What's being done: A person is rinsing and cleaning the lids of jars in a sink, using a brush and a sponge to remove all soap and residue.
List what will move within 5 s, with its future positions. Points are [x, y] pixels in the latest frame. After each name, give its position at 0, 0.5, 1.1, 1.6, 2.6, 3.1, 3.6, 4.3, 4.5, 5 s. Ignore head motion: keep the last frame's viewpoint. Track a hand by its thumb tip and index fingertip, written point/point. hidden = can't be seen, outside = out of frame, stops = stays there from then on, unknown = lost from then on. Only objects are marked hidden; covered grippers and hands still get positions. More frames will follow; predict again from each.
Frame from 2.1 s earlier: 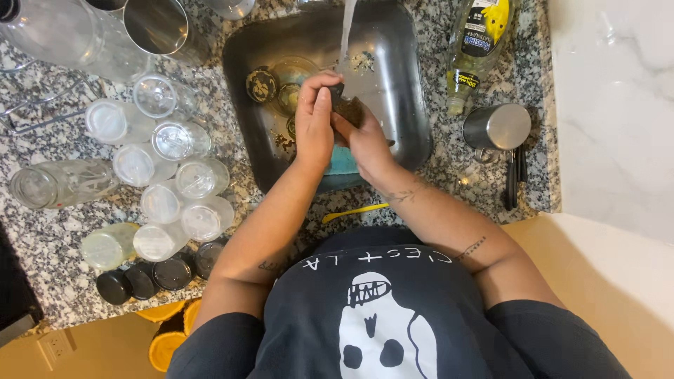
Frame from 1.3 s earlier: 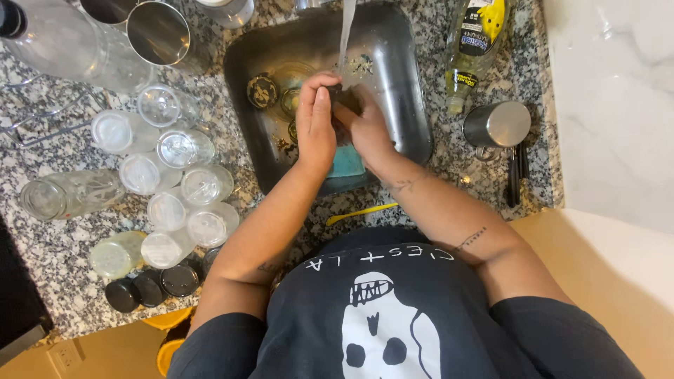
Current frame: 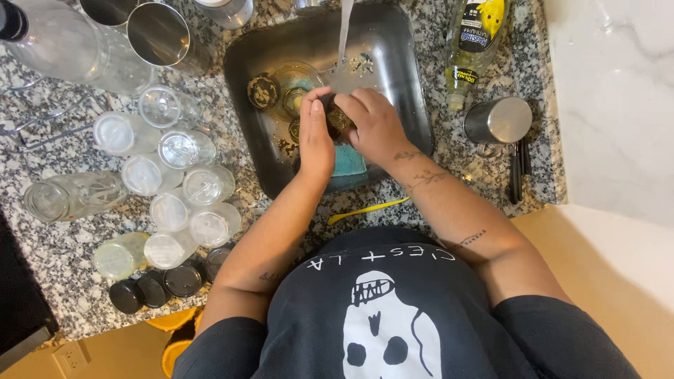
black jar lid: [329, 107] [334, 97] [328, 95] [324, 102] [338, 85] [323, 81] [329, 80] [339, 89] [317, 85] [304, 102]
brown scouring pad: [339, 118] [345, 116] [344, 119] [348, 116] [384, 96] [368, 94] [369, 113] hidden hidden hidden
wooden-handled knife: [377, 139] [377, 139] [377, 139] [377, 139] [377, 139] [377, 139] [377, 139] [377, 139] [376, 135] [373, 124]
left hand: [316, 105]/[330, 89] [317, 85]/[333, 77] [308, 81]/[327, 74] [307, 88]/[325, 80] [328, 57]/[326, 65] [324, 55]/[314, 67] [312, 59]/[347, 61] [321, 67]/[348, 66] [325, 82]/[317, 68] [279, 82]/[298, 90]
right hand: [355, 118]/[334, 100] [359, 114]/[349, 113] [337, 127]/[328, 117] [343, 120]/[336, 110] [372, 103]/[374, 91] [361, 109]/[361, 105] [371, 127]/[369, 122] [381, 141]/[375, 129] [385, 134]/[374, 134] [365, 148]/[363, 147]

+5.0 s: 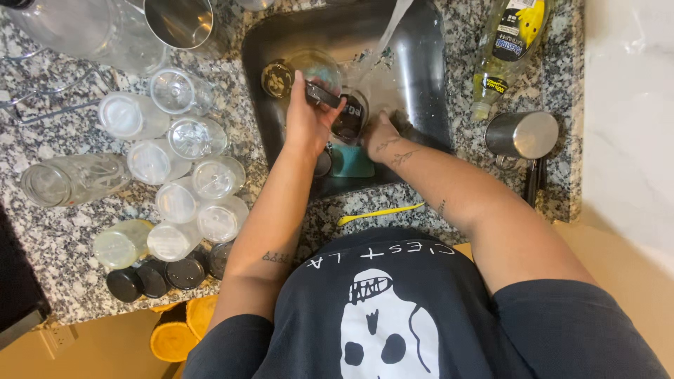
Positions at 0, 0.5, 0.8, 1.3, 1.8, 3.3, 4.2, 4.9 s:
black jar lid: [322, 96] [330, 98] [332, 90] [329, 90] [329, 92] [331, 96] [357, 85] [355, 85]
wooden-handled knife: [395, 132] [399, 121] [379, 124] [377, 123] [378, 122] [380, 121] [419, 127] [401, 128]
left hand: [298, 73]/[317, 82] [314, 73]/[312, 79] [315, 78]/[312, 80] [326, 81]/[313, 83] [328, 83]/[316, 85] [341, 89]/[325, 92] [351, 55]/[353, 61] [337, 56]/[345, 56]
right hand: [376, 146]/[374, 145] [394, 131]/[392, 91] [380, 144]/[366, 109] [389, 142]/[366, 107] [388, 139]/[365, 105] [389, 141]/[369, 105] [400, 117]/[396, 105] [377, 117]/[387, 128]

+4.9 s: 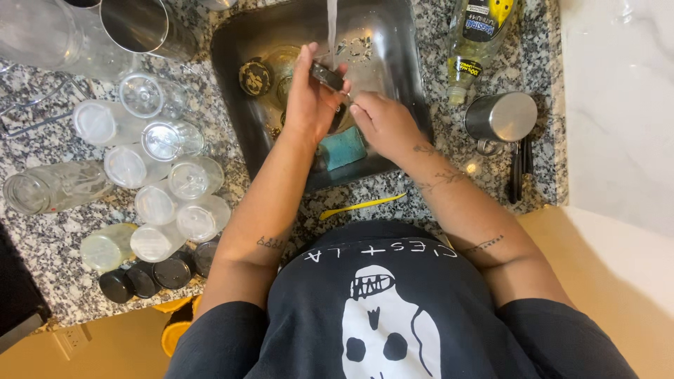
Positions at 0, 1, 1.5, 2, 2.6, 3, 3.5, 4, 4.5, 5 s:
black jar lid: [327, 77] [303, 90] [315, 97] [320, 96] [318, 94] [321, 97] [321, 98] [317, 94] [315, 96] [324, 81]
wooden-handled knife: [377, 118] [384, 132] [389, 112] [389, 111] [393, 106] [387, 109] [388, 110] [385, 112] [385, 109] [387, 98]
left hand: [305, 49]/[317, 48] [314, 84]/[313, 80] [307, 83]/[328, 75] [307, 80]/[332, 75] [301, 77]/[325, 68] [304, 79]/[328, 74] [305, 83]/[328, 76] [299, 80]/[323, 71] [297, 84]/[320, 73] [304, 68]/[329, 59]
right hand: [353, 108]/[364, 119] [357, 135]/[342, 117] [347, 118]/[338, 111] [349, 117]/[344, 114] [348, 105]/[348, 106] [348, 115]/[345, 113] [344, 115]/[343, 113] [340, 115]/[338, 114] [341, 107]/[337, 104] [342, 97]/[341, 99]

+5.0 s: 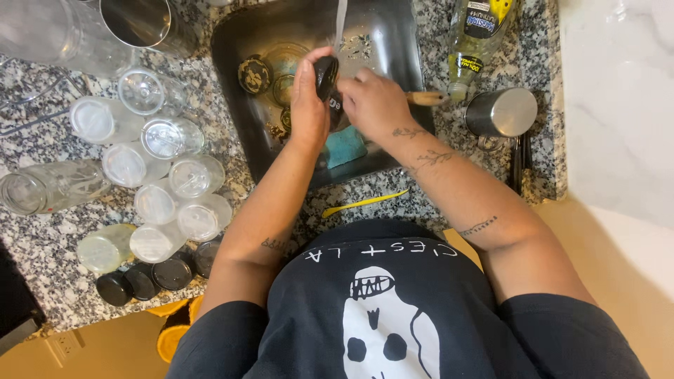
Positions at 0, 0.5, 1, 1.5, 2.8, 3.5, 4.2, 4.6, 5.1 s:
black jar lid: [326, 77] [319, 71] [304, 91] [309, 110] [320, 112] [318, 115] [320, 115] [324, 105] [329, 77]
wooden-handled knife: [388, 95] [385, 86] [381, 101] [376, 121] [380, 122] [378, 111] [376, 110] [386, 108] [401, 109]
left hand: [306, 64]/[331, 55] [299, 58]/[322, 46] [279, 80]/[291, 60] [302, 110]/[307, 80] [298, 106]/[314, 84] [305, 89]/[321, 85] [301, 90]/[326, 99] [310, 75]/[313, 79] [317, 52]/[334, 59]
right hand: [343, 94]/[342, 96] [340, 86]/[335, 86] [345, 93]/[343, 100] [333, 113]/[340, 112] [337, 106]/[340, 107] [330, 98]/[337, 100] [328, 94]/[338, 106] [343, 100]/[344, 99] [368, 92]/[374, 98]

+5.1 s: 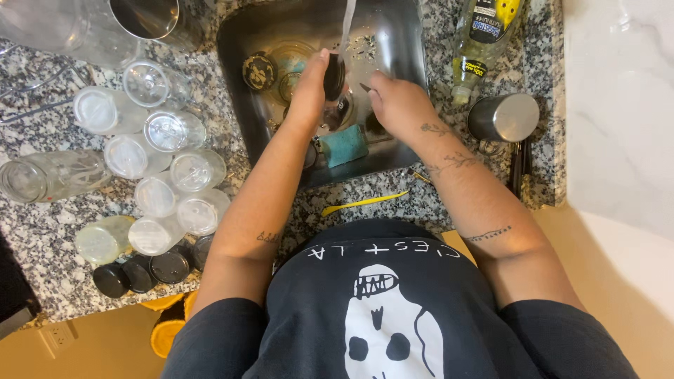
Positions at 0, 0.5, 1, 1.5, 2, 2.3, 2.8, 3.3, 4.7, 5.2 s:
black jar lid: [334, 77] [331, 100] [330, 101] [334, 101] [330, 102] [320, 93] [304, 89] [306, 99] [322, 106] [323, 106]
wooden-handled knife: [404, 112] [400, 86] [397, 89] [398, 98] [389, 116] [384, 123] [356, 138] [356, 138] hidden hidden
thin yellow brush: [364, 202] [364, 202] [364, 202] [364, 202] [364, 202] [364, 202] [361, 202] [401, 119] [372, 150] [365, 143]
left hand: [322, 52]/[339, 60] [323, 64]/[342, 100] [324, 64]/[337, 100] [325, 69]/[329, 94] [322, 86]/[338, 85] [329, 101]/[317, 64] [300, 79]/[305, 73] [291, 83]/[310, 81] [317, 94]/[328, 89] [316, 90]/[326, 92]
right hand: [372, 94]/[377, 100] [352, 92]/[357, 96] [355, 95]/[351, 98] [355, 104]/[353, 104] [347, 119]/[340, 120] [358, 138]/[361, 140] [375, 207]/[365, 184] [382, 116]/[366, 117] [354, 129]/[352, 131] [351, 123]/[351, 128]

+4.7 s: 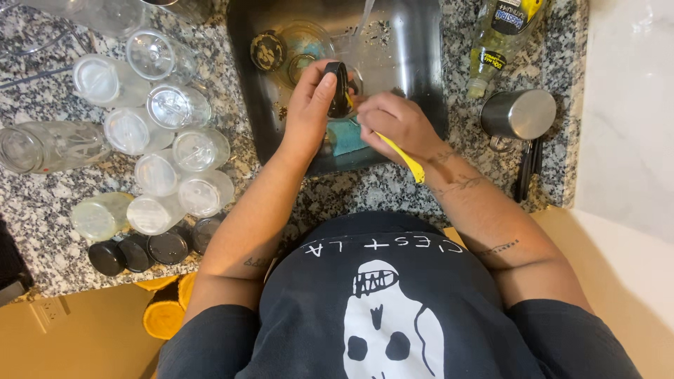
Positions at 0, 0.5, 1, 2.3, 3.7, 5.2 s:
black jar lid: [337, 89] [337, 90] [336, 89] [333, 101] [341, 94] [341, 107]
thin yellow brush: [385, 139] [379, 132] [377, 133] [378, 131] [385, 123] [388, 126]
left hand: [333, 76]/[344, 72] [332, 72]/[342, 75] [323, 64]/[346, 80] [319, 68]/[355, 96] [314, 71]/[355, 75] [329, 70]/[357, 114]
right hand: [367, 117]/[365, 119] [364, 110]/[364, 115] [364, 112]/[363, 116] [356, 109]/[358, 112] [373, 109]/[366, 105] [371, 112]/[366, 110]

